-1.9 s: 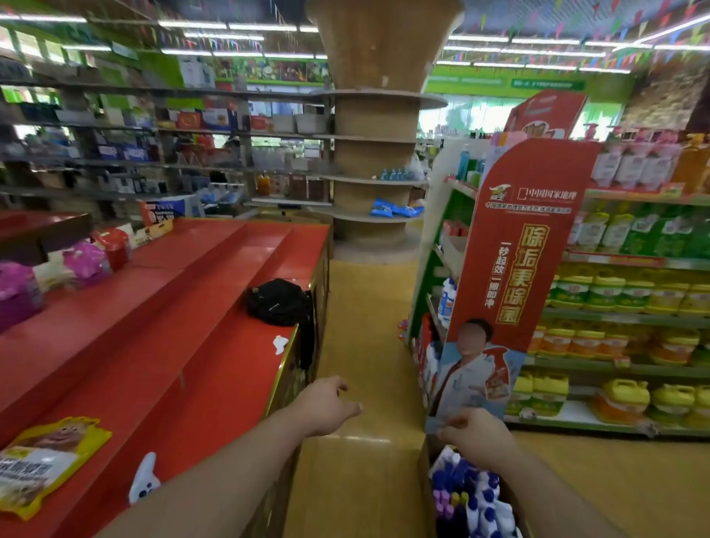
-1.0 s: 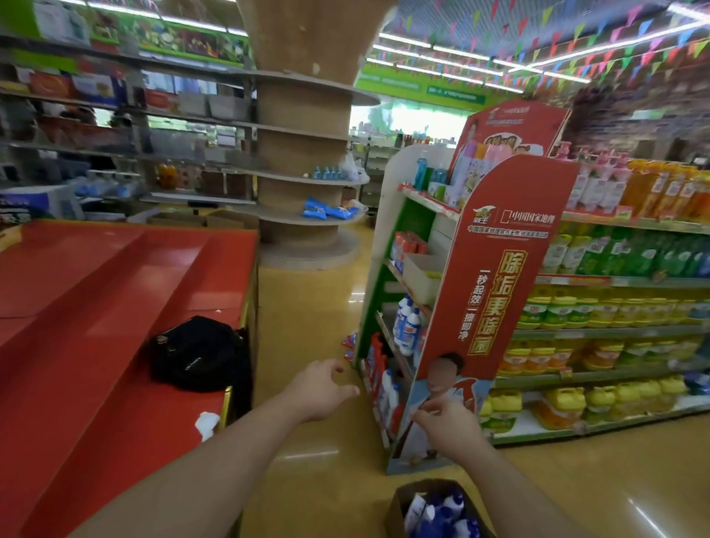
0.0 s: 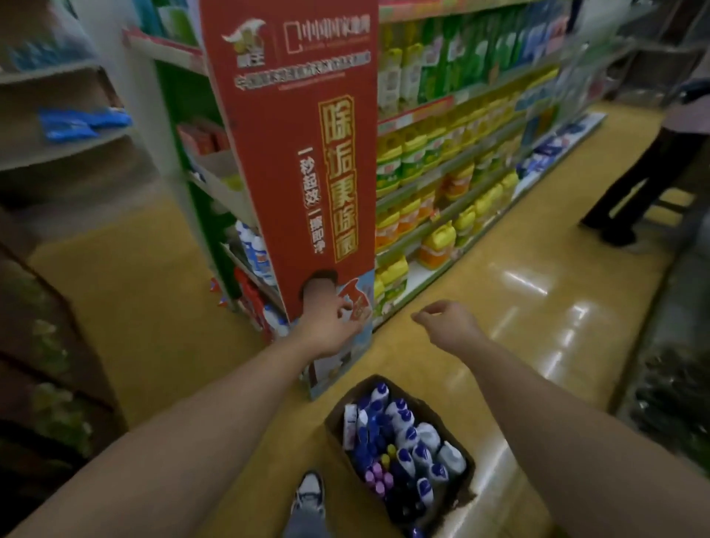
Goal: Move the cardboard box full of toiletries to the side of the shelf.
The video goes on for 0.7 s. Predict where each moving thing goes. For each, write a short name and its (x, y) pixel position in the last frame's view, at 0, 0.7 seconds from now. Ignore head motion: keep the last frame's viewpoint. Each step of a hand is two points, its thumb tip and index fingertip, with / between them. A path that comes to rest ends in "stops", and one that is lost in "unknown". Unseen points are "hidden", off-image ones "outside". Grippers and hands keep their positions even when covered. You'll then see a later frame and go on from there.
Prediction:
left hand: (363, 323)/(348, 316) (404, 307)/(401, 303)
right hand: (414, 309)/(420, 319) (467, 333)/(476, 346)

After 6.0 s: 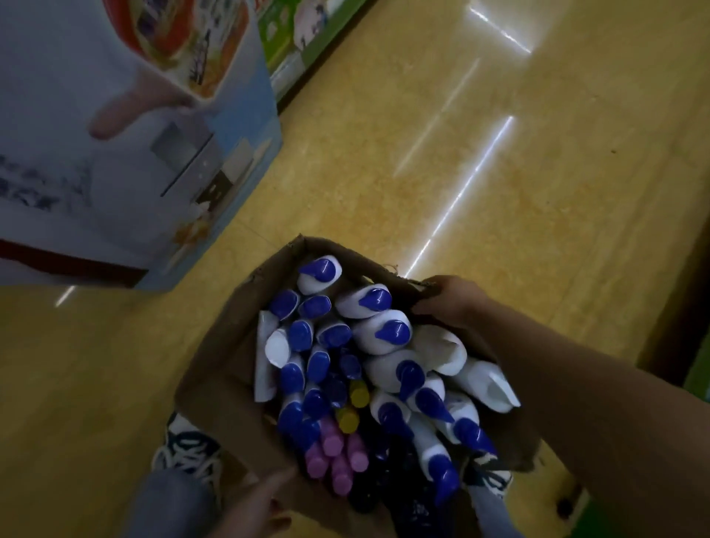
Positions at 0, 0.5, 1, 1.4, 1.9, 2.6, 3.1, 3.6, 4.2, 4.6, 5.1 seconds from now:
cardboard box of toiletries: (361, 388) (367, 391) (366, 393) (369, 391) (389, 392) (568, 395) hidden hidden hidden hidden hidden
left hand: (306, 467)/(292, 474) (311, 466)/(315, 490) (319, 486)/(327, 502) (316, 477)/(325, 496) (298, 471)/(301, 486) (398, 433)/(387, 476) unknown
right hand: (412, 307)/(420, 295) (418, 304)/(431, 309) (423, 304)/(441, 308) (422, 308)/(441, 312) (455, 327)/(477, 340) (675, 333)/(670, 349) unknown

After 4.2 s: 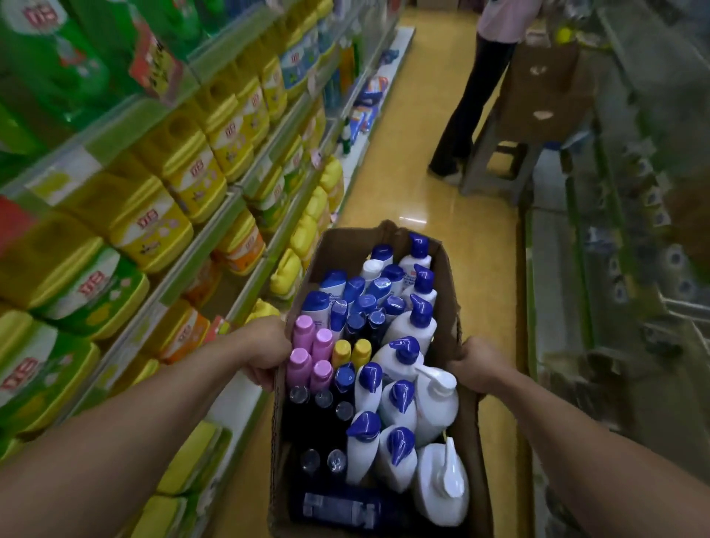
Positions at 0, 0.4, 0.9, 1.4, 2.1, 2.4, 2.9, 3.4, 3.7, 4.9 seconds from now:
cardboard box of toiletries: (379, 388) (394, 274) (401, 176) (411, 104) (413, 48) (411, 32) (416, 19) (424, 10) (430, 3) (425, 48)
left hand: (286, 344)/(281, 374) (319, 234)/(316, 252) (340, 139)/(340, 143) (368, 76)/(367, 87) (376, 21)/(376, 30) (382, 4)/(382, 4) outside outside outside (405, 40)/(403, 44)
right hand: (454, 368)/(459, 377) (451, 249)/(455, 255) (440, 157)/(447, 157) (447, 89)/(452, 90) (441, 35)/(445, 37) (439, 23)/(444, 19) (440, 8)/(444, 8) outside outside (435, 32)/(437, 42)

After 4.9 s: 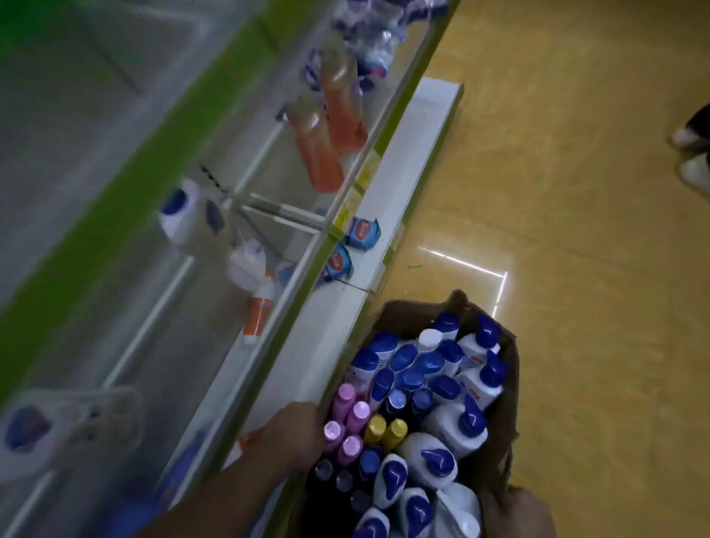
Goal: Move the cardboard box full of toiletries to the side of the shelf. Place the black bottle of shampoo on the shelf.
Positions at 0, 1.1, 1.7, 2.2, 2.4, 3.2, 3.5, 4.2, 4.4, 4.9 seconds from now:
cardboard box of toiletries: (419, 438) (396, 421) (403, 416) stops
left hand: (318, 429)/(311, 428) (322, 405)/(318, 408) (319, 499)/(325, 492) outside (337, 529)/(333, 515) (337, 489)/(329, 477) (327, 502)/(314, 483) unknown
right hand: (470, 473)/(479, 454) (453, 454)/(465, 475) (474, 441)/(481, 456) (388, 499)/(400, 499) (334, 497)/(338, 484) (332, 487)/(328, 475) (325, 501)/(309, 486) unknown

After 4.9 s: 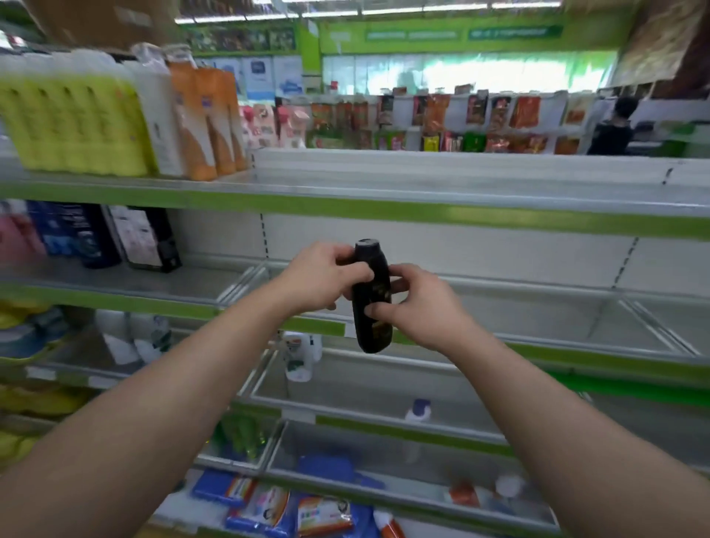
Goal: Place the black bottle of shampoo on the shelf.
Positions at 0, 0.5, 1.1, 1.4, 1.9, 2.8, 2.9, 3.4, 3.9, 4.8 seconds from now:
black shampoo bottle: (372, 297) (291, 259) (261, 245) (264, 241) (270, 244) (273, 237) stops
left hand: (367, 271)/(374, 271) (291, 237)/(295, 235) (259, 224)/(264, 232) (266, 230)/(268, 238) (271, 235)/(271, 230) (269, 239)/(272, 235) (280, 244)/(284, 239) (360, 317)/(368, 314) (393, 520)/(395, 526) outside
right hand: (371, 305)/(378, 269) (291, 262)/(311, 246) (264, 249)/(275, 241) (268, 243)/(273, 243) (275, 239)/(282, 247) (275, 249)/(283, 250) (282, 251)/(287, 253) (364, 329)/(366, 330) (402, 533)/(403, 529) outside

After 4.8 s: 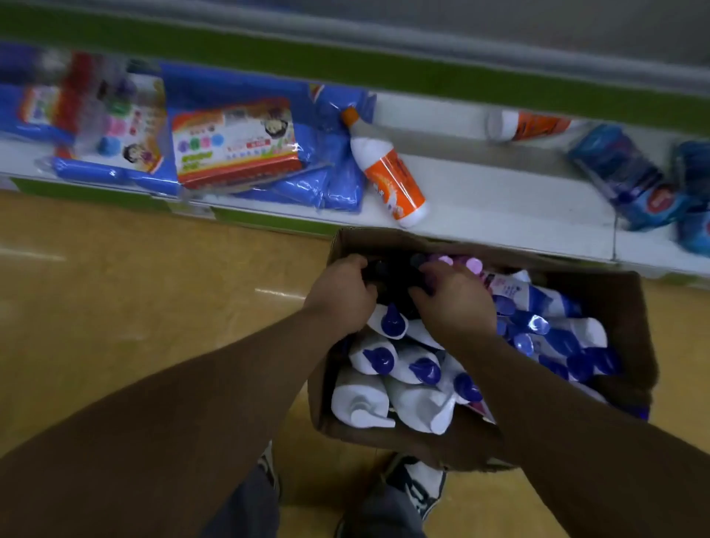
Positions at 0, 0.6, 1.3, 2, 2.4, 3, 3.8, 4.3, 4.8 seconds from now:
right hand: (412, 287)/(418, 266) (393, 269)/(391, 259) unknown

